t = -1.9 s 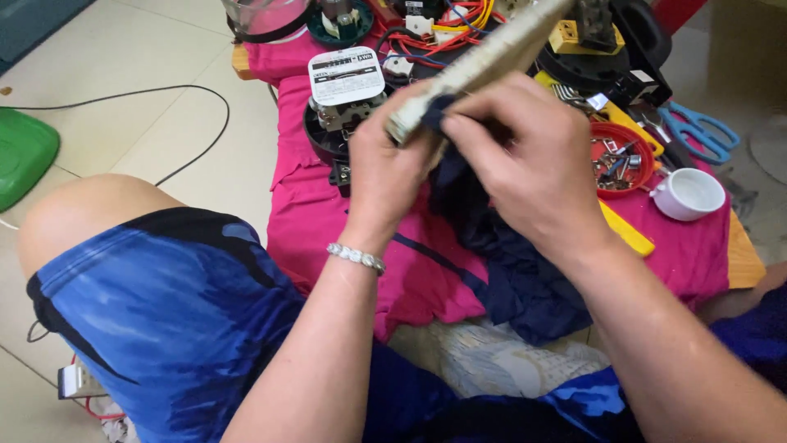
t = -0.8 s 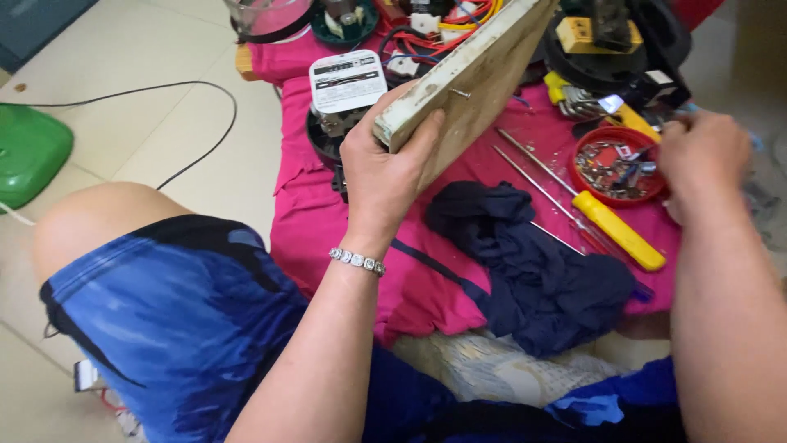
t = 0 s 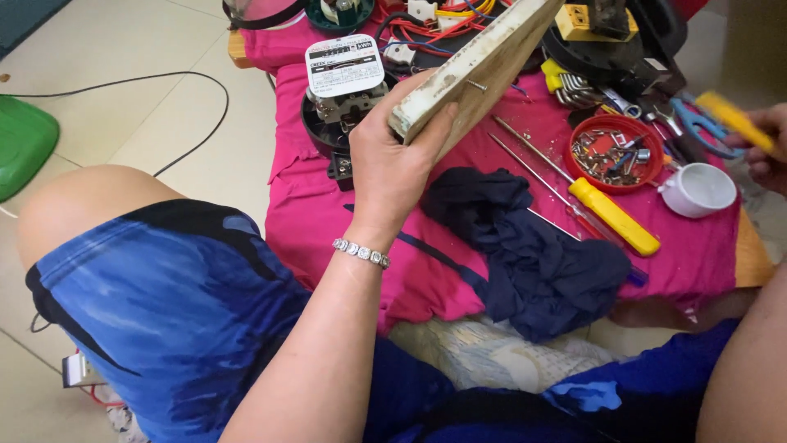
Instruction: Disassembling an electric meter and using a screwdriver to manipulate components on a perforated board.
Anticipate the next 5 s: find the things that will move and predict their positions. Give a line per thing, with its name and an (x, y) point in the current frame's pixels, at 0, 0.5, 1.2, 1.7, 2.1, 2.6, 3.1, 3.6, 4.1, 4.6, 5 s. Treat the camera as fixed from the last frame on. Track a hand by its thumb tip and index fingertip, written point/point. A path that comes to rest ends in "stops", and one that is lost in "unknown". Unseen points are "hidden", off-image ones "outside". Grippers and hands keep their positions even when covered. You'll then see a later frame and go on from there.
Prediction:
perforated beige board: (482, 71) (480, 83) (487, 77) (492, 63) (495, 61) (489, 62) (492, 63) (492, 64) (474, 84) (471, 80) (483, 66)
yellow-handled knife: (719, 111) (530, 66) (496, 85) (474, 82) (463, 92) (451, 96) (461, 84) (447, 89) (560, 36) (498, 72) (475, 101)
left hand: (450, 116)/(437, 77) (459, 124)/(448, 85) (464, 122)/(452, 85) (458, 116)/(444, 86) (457, 123)/(438, 89) (446, 123)/(435, 91) (454, 122)/(438, 88) (451, 121)/(437, 93) (459, 120)/(444, 78) (449, 113)/(435, 74) (443, 109)/(429, 73)
right hand: (754, 118)/(731, 141) (565, 78)/(539, 109) (515, 94)/(542, 129) (495, 98)/(525, 137) (484, 110)/(515, 146) (472, 113)/(502, 138) (485, 97)/(514, 133) (470, 104)/(502, 138) (572, 42)/(596, 73) (506, 91)/(530, 120) (487, 117)/(515, 157)

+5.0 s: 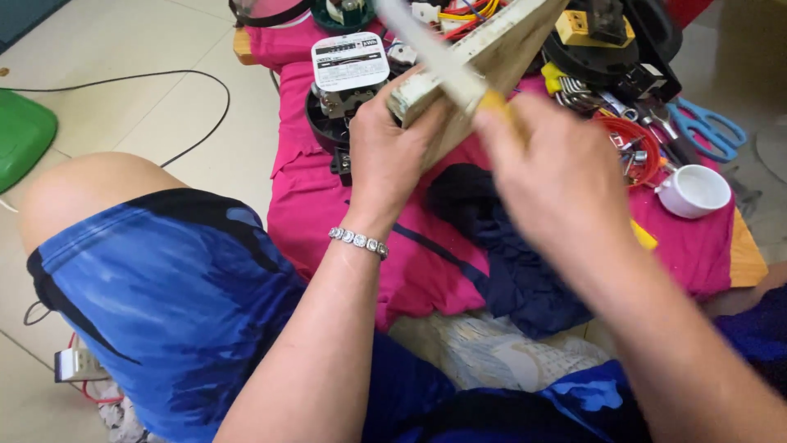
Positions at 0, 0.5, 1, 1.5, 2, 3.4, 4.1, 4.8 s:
perforated beige board: (486, 64) (496, 61) (496, 54) (476, 80) (472, 84) (443, 88) (462, 92) (469, 92)
yellow-handled knife: (480, 96) (487, 88) (477, 86) (585, 35) (685, 125) (649, 140) stops
thin blue-handled screwdriver: (562, 231) (562, 231) (562, 231) (562, 231) (562, 231) (544, 218) (597, 191) (565, 200)
left hand: (445, 106)/(431, 70) (450, 113)/(434, 78) (450, 107)/(437, 78) (451, 110)/(436, 71) (442, 93)/(422, 53) (405, 77)/(379, 37) (436, 70)/(396, 17) (425, 57)/(391, 28)
right hand: (489, 114)/(516, 156) (497, 103)/(521, 137) (484, 98)/(518, 140) (588, 45)/(601, 82) (700, 141)/(700, 117) (560, 231)/(563, 224) (570, 197)/(567, 167) (556, 221)/(541, 194)

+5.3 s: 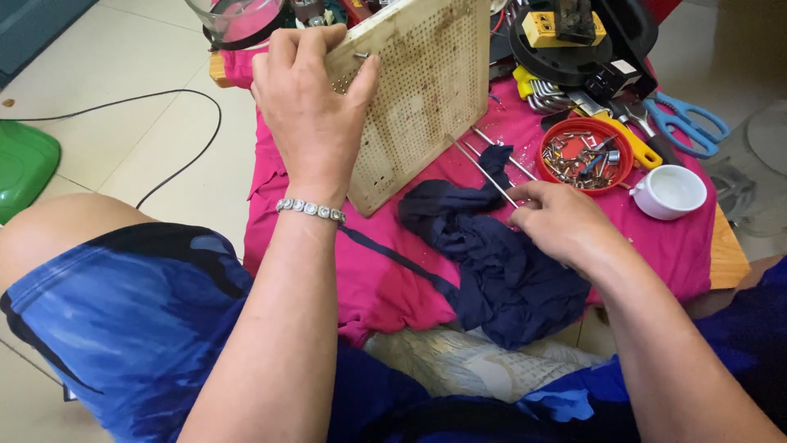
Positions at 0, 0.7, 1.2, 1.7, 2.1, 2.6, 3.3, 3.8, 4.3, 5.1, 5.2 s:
perforated beige board: (416, 92) (410, 106) (423, 97) (406, 105) (409, 99) (403, 99) (415, 101) (425, 101) (435, 99) stops
thin blue-handled screwdriver: (509, 199) (534, 191) (554, 190) (530, 197) (533, 217) stops
large yellow-and-red screwdriver: (529, 175) (529, 175) (529, 175) (529, 175) (562, 194) (565, 195) (556, 170) (554, 172) (558, 181) (555, 197) (549, 196)
left hand: (370, 62)/(339, 31) (349, 74)/(328, 32) (342, 52)/(326, 21) (332, 67)/(318, 34) (340, 62)/(326, 29) (338, 70)/(315, 41) (361, 80)/(345, 64) (370, 83)/(357, 63) (373, 88)/(361, 64) stops
right hand: (521, 220)/(511, 204) (519, 200)/(503, 168) (523, 187)/(500, 143) (538, 219)/(519, 184) (582, 222)/(599, 205) (584, 221)/(598, 199) (580, 214)/(582, 172) (586, 213)/(583, 177) (606, 197)/(571, 179) (614, 215)/(563, 240) (583, 218)/(558, 208)

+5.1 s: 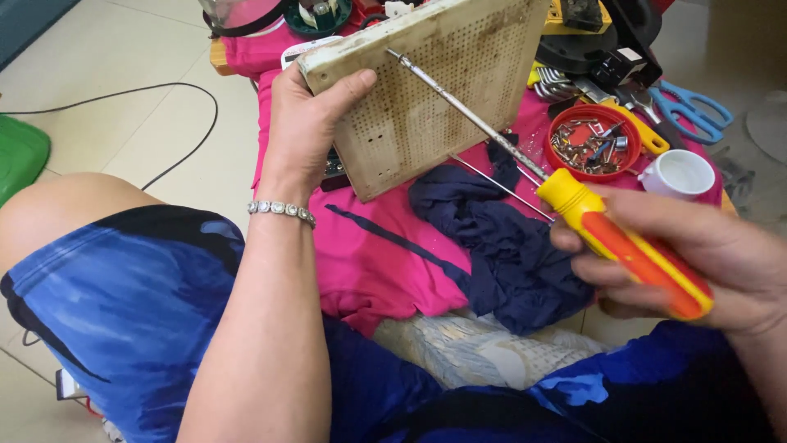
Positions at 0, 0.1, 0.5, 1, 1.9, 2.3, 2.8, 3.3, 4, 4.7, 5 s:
right hand: (613, 205)/(561, 232) (582, 209)/(557, 200) (572, 217)/(560, 218) (576, 217)/(550, 198) (600, 200)/(563, 241) (616, 181)/(546, 210) (620, 175)/(537, 201) (609, 184)/(535, 211) (600, 181)/(533, 205) (569, 208)/(550, 183) (590, 179)/(516, 212)

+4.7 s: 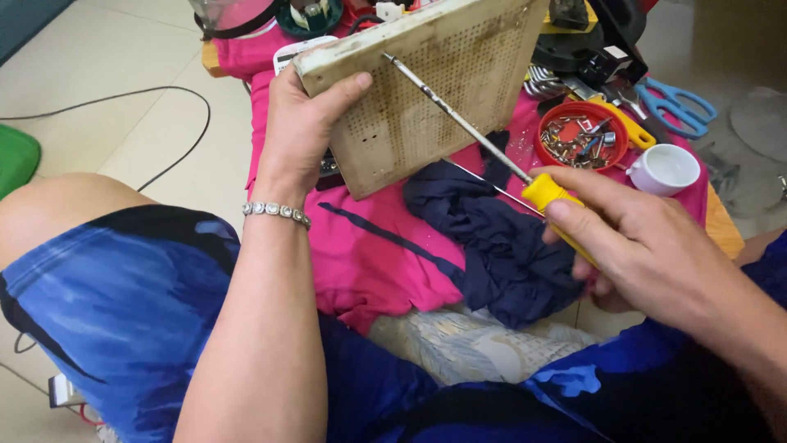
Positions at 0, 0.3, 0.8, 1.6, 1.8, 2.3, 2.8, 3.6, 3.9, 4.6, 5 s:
large yellow-and-red screwdriver: (532, 185) (531, 188) (544, 196) (536, 179) (544, 172) (540, 173) (531, 176) (536, 178) (537, 185) (545, 169) (529, 184)
left hand: (363, 85)/(348, 56) (365, 83)/(351, 57) (365, 95)/(360, 52) (364, 84)/(358, 42) (363, 87)/(360, 40) (368, 84)/(361, 38) (365, 83)/(356, 40) (369, 86)/(364, 43) (369, 89)/(359, 40) stops
right hand: (562, 209)/(544, 184) (581, 181)/(509, 213) (552, 263)/(559, 183) (588, 192)/(534, 189) (573, 212)/(558, 157) (561, 208)/(550, 163) (555, 212)/(534, 184) (547, 218)/(556, 175) (588, 183)/(507, 202) (562, 217)/(569, 155) (547, 235)/(533, 191)

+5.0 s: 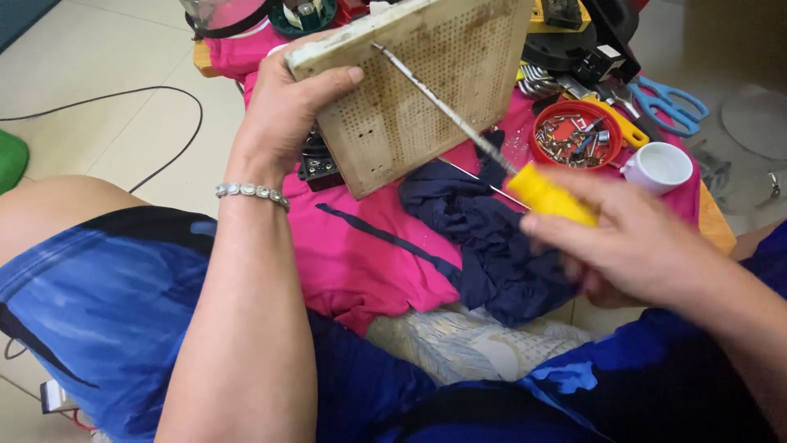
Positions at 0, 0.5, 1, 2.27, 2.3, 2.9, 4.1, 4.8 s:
large yellow-and-red screwdriver: (519, 177) (521, 179) (525, 184) (534, 185) (533, 187) (541, 173) (514, 169) (533, 188)
left hand: (352, 82)/(347, 37) (352, 80)/(347, 41) (355, 82)/(349, 44) (361, 86)/(357, 51) (362, 86)/(358, 50) (360, 83)/(354, 47) stops
right hand: (537, 227)/(523, 184) (553, 217)/(524, 179) (537, 235)/(522, 188) (555, 203)/(541, 211) (561, 194)/(534, 228) (545, 212)/(565, 174) (501, 165)/(481, 155) (512, 182)/(509, 169)

